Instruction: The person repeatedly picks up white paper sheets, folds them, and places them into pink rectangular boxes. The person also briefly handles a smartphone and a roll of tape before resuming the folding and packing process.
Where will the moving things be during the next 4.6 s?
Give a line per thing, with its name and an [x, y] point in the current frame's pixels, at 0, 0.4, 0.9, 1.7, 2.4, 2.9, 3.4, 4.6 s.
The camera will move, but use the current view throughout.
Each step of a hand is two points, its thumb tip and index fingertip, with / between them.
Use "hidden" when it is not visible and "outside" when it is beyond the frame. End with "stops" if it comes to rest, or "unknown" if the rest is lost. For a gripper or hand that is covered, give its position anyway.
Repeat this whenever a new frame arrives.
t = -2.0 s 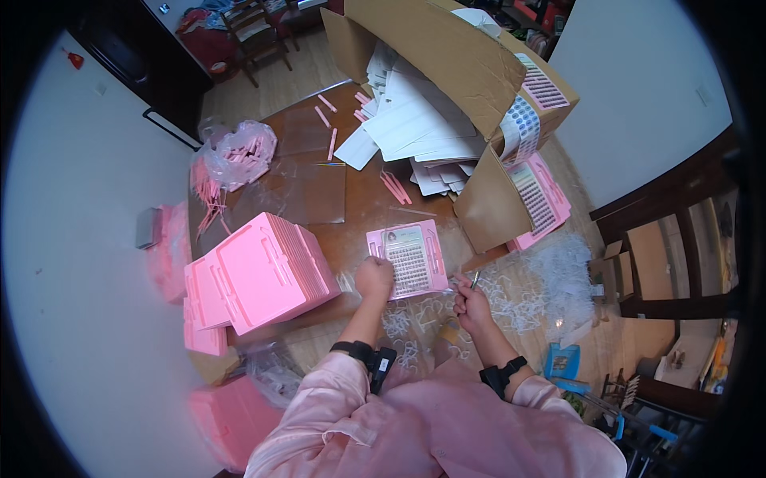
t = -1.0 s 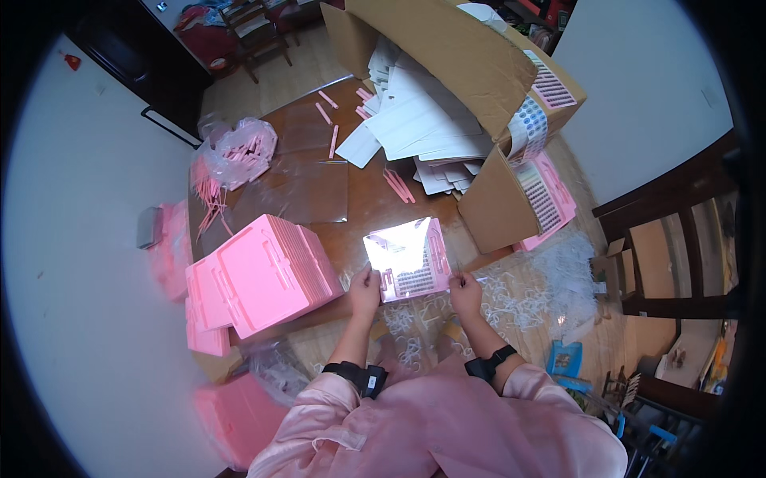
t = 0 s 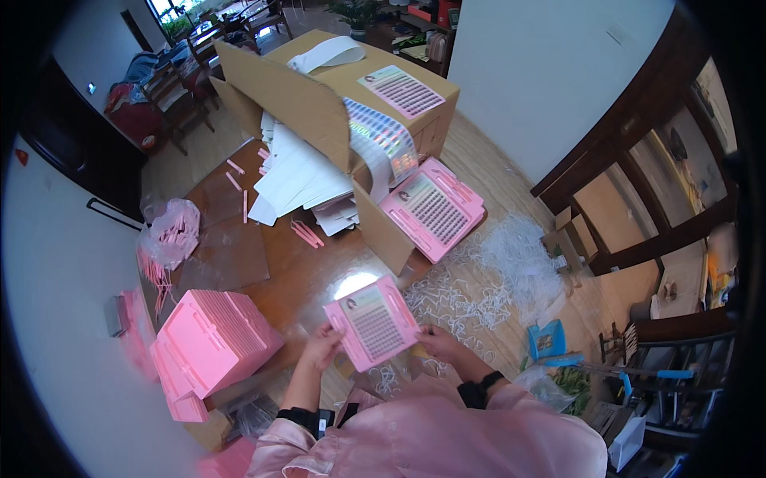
pink tray with eyelash card: [372, 323] [483, 283] [436, 205] stops
tweezers: [427, 333] [537, 297] [485, 203] [316, 229] [320, 208] [369, 275] [367, 272] [392, 289]
bunch of white cards: [299, 177] [299, 177] [299, 177] [299, 177] [299, 177] [304, 176] [305, 169] [313, 285]
left hand: [342, 329]/[344, 323] [439, 284]/[439, 277] [414, 223]/[390, 220] [196, 392]/[207, 397] [212, 344]/[223, 345] [279, 194]/[260, 191] [291, 189]/[292, 183] [336, 326]/[343, 322]
right hand: [416, 333]/[414, 337] [520, 300]/[516, 295] [476, 202]/[481, 195] [302, 232]/[306, 242] [304, 204]/[303, 212] [360, 287]/[363, 291] [357, 281]/[357, 285] [383, 299]/[389, 304]

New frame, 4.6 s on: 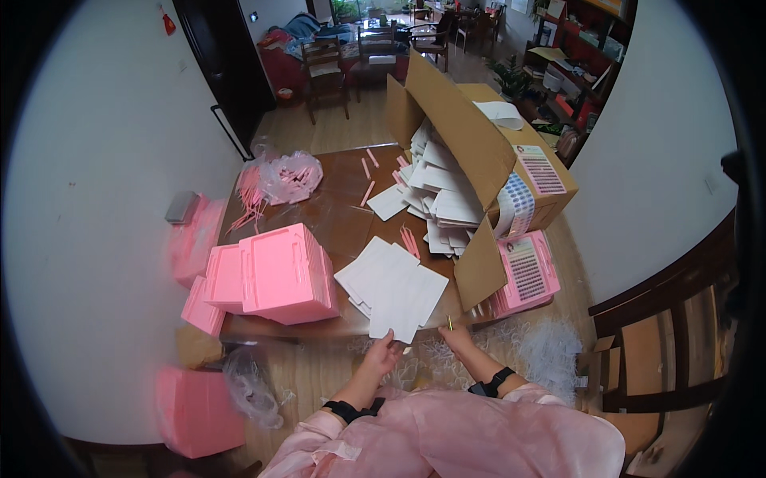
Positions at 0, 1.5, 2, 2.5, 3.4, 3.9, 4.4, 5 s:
tweezers: [450, 323] [347, 277] [337, 305] [337, 355] [243, 286] [340, 337] [310, 280] [277, 204]
white-backed eyelash card: hidden [317, 312] [274, 313] [246, 322] [216, 334] [204, 315] [213, 301] [248, 257]
left hand: [390, 327]/[395, 328] [293, 276]/[337, 254] [238, 287]/[279, 248] [209, 305]/[237, 266] [182, 319]/[211, 274] [193, 297]/[197, 270] [227, 278]/[200, 261] [281, 310]/[230, 293]
right hand: [438, 327]/[440, 334] [344, 280]/[349, 279] [334, 317]/[337, 316] [344, 365]/[349, 363] [245, 287]/[252, 285] [342, 356]/[347, 337] [340, 366]/[339, 351] [275, 216]/[274, 209]

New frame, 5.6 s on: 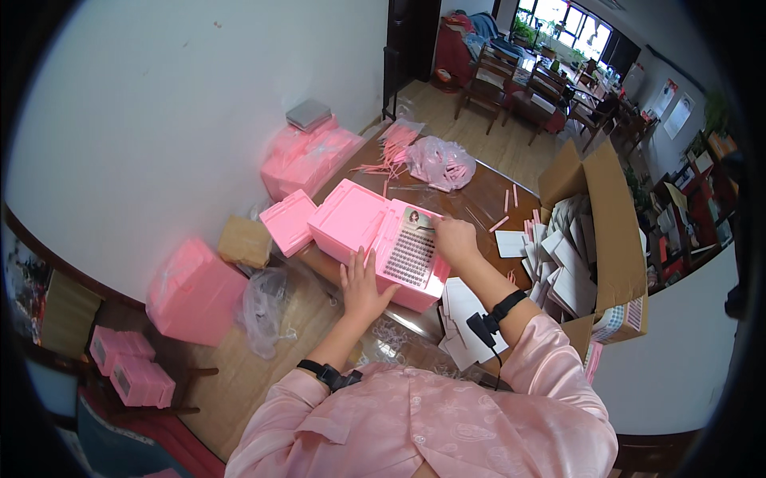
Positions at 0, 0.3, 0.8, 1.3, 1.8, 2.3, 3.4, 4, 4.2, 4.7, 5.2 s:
tweezers: [431, 225] [435, 226] [467, 318] [479, 316] [507, 329] [555, 283] [503, 292] [461, 307] [482, 311] [486, 313] [491, 315]
white-backed eyelash card: hidden hidden [473, 308] [491, 293] [507, 304] [491, 302] [460, 308] [456, 306] [453, 300] [455, 297] [471, 324]
left hand: [397, 287]/[369, 250] [393, 288]/[369, 251] [459, 309]/[467, 297] [449, 291]/[449, 278] [506, 253]/[511, 247] [500, 269]/[511, 264] [457, 261]/[486, 254] [447, 249]/[482, 251] [448, 247]/[483, 247] [450, 242]/[483, 244] [480, 283]/[506, 280]
right hand: [440, 232]/[439, 227] [445, 233]/[443, 228] [453, 318]/[451, 326] [474, 307]/[474, 314] [496, 336]/[499, 336] [537, 276]/[539, 279] [497, 294]/[491, 296] [468, 312]/[468, 313] [480, 315]/[479, 316] [465, 367]/[473, 369] [488, 313]/[484, 314]

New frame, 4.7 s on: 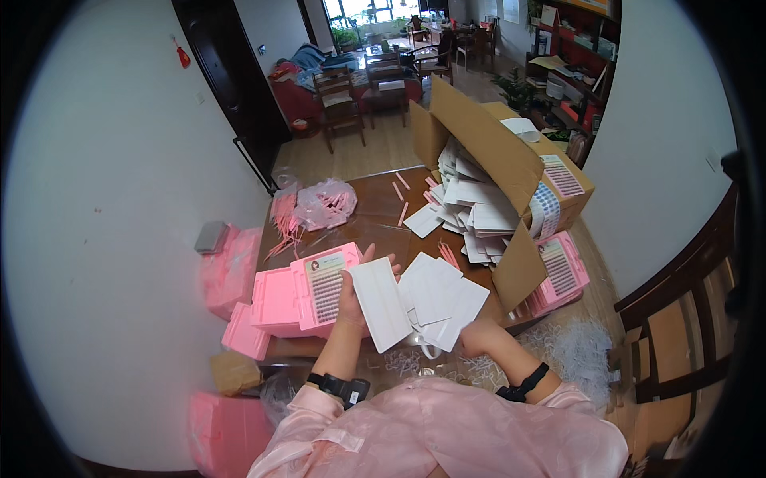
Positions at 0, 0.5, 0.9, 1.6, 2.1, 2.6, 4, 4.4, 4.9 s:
tweezers: [417, 296] [419, 296] [423, 296] [448, 280] [424, 279] [396, 323] [286, 361] [302, 354] [322, 343]
white-backed eyelash card: [381, 304] [410, 314] [421, 308] [403, 310] [404, 325] [393, 356] [251, 396] [231, 349] [270, 352]
left hand: [339, 268]/[374, 247] [383, 280]/[415, 259] [402, 291]/[417, 257] [351, 281]/[401, 250] [346, 304]/[390, 262] [340, 351]/[359, 297] [219, 375]/[264, 341] [266, 355]/[213, 326] [317, 361]/[272, 320]
right hand: [449, 347]/[459, 343] [414, 297]/[414, 299] [422, 297]/[425, 298] [449, 285]/[450, 287] [429, 282]/[431, 283] [404, 321]/[405, 319] [285, 363]/[292, 362] [413, 409]/[422, 398] [314, 349]/[318, 340]

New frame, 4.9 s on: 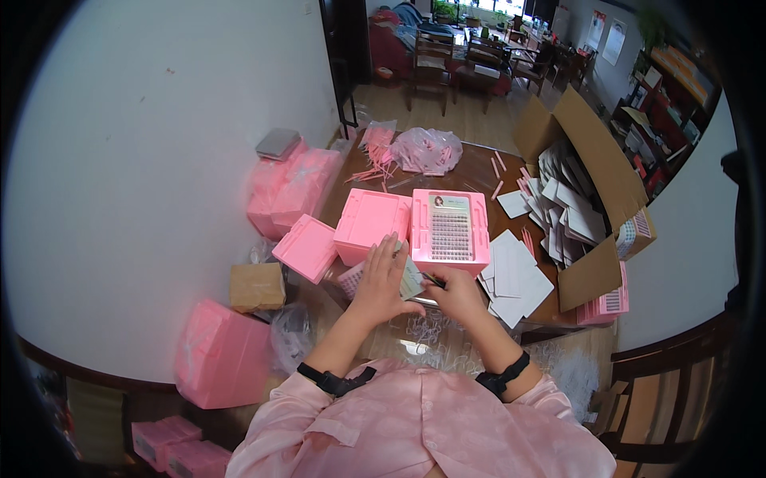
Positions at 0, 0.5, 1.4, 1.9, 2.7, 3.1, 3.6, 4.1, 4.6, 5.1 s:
tweezers: [433, 281] [416, 176] [402, 184] [395, 188] [503, 242] [498, 247] [499, 248] [548, 255] [530, 227] [509, 282]
white-backed eyelash card: [450, 228] [450, 228] [450, 228] [450, 228] [450, 228] [453, 224] [456, 221] [524, 214] [469, 177] [469, 177]
white-backed eyelash card: [381, 275] [383, 199] [375, 223] stops
pink plastic tray: [450, 228] [450, 228] [450, 228] [450, 228] [454, 235] [455, 228] [455, 224] [523, 214] [468, 178] [468, 178]
pink plastic tray: hidden hidden hidden hidden hidden hidden hidden [431, 212] [432, 219] [456, 216]
left hand: [418, 298]/[396, 240] [367, 258]/[328, 240] [368, 258]/[357, 238] [388, 266]/[384, 239] [380, 260]/[376, 250] [422, 229]/[419, 222] [416, 215]/[420, 212] [400, 214]/[403, 205] [386, 220]/[388, 211] [443, 234]/[437, 214]
right hand: [424, 284]/[427, 276] [415, 183]/[417, 179] [395, 211]/[396, 210] [399, 191]/[400, 190] [494, 243]/[500, 242] [494, 249]/[498, 250] [492, 249]/[495, 256] [542, 247]/[541, 257] [519, 228]/[522, 239] [500, 288]/[506, 294]

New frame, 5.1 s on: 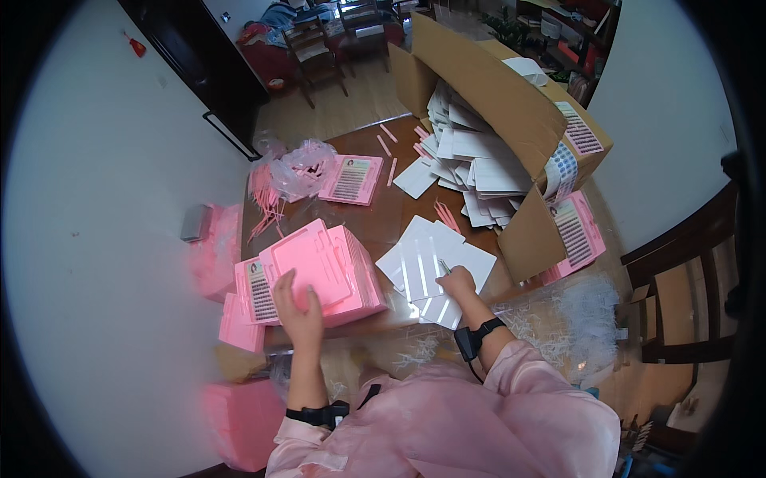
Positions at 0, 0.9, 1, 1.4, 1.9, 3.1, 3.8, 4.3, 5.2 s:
tweezers: [445, 268] [364, 278] [343, 270] [347, 281] [352, 296] [382, 338] [385, 259] [354, 175] [396, 242]
white-backed eyelash card: [421, 266] [331, 301] [329, 305] [295, 291] [346, 315] [304, 295] [329, 263] [303, 196] [337, 232]
pink plastic tray: [305, 270] [280, 282] [280, 282] [280, 282] [280, 282] [280, 282] [280, 282] [301, 276] [311, 237]
left hand: [307, 290]/[291, 273] [277, 262]/[328, 236] [277, 263]/[328, 240] [243, 259]/[292, 231] [294, 269]/[357, 248] [307, 278]/[292, 223] [355, 307]/[312, 251] [287, 265]/[272, 247] [278, 234]/[285, 223]
right hand: [437, 279]/[448, 281] [373, 276]/[375, 273] [351, 274]/[356, 270] [393, 355]/[403, 349] [350, 306]/[354, 301] [402, 347]/[407, 342] [365, 265]/[367, 252] [339, 189]/[341, 183] [379, 243]/[381, 237]

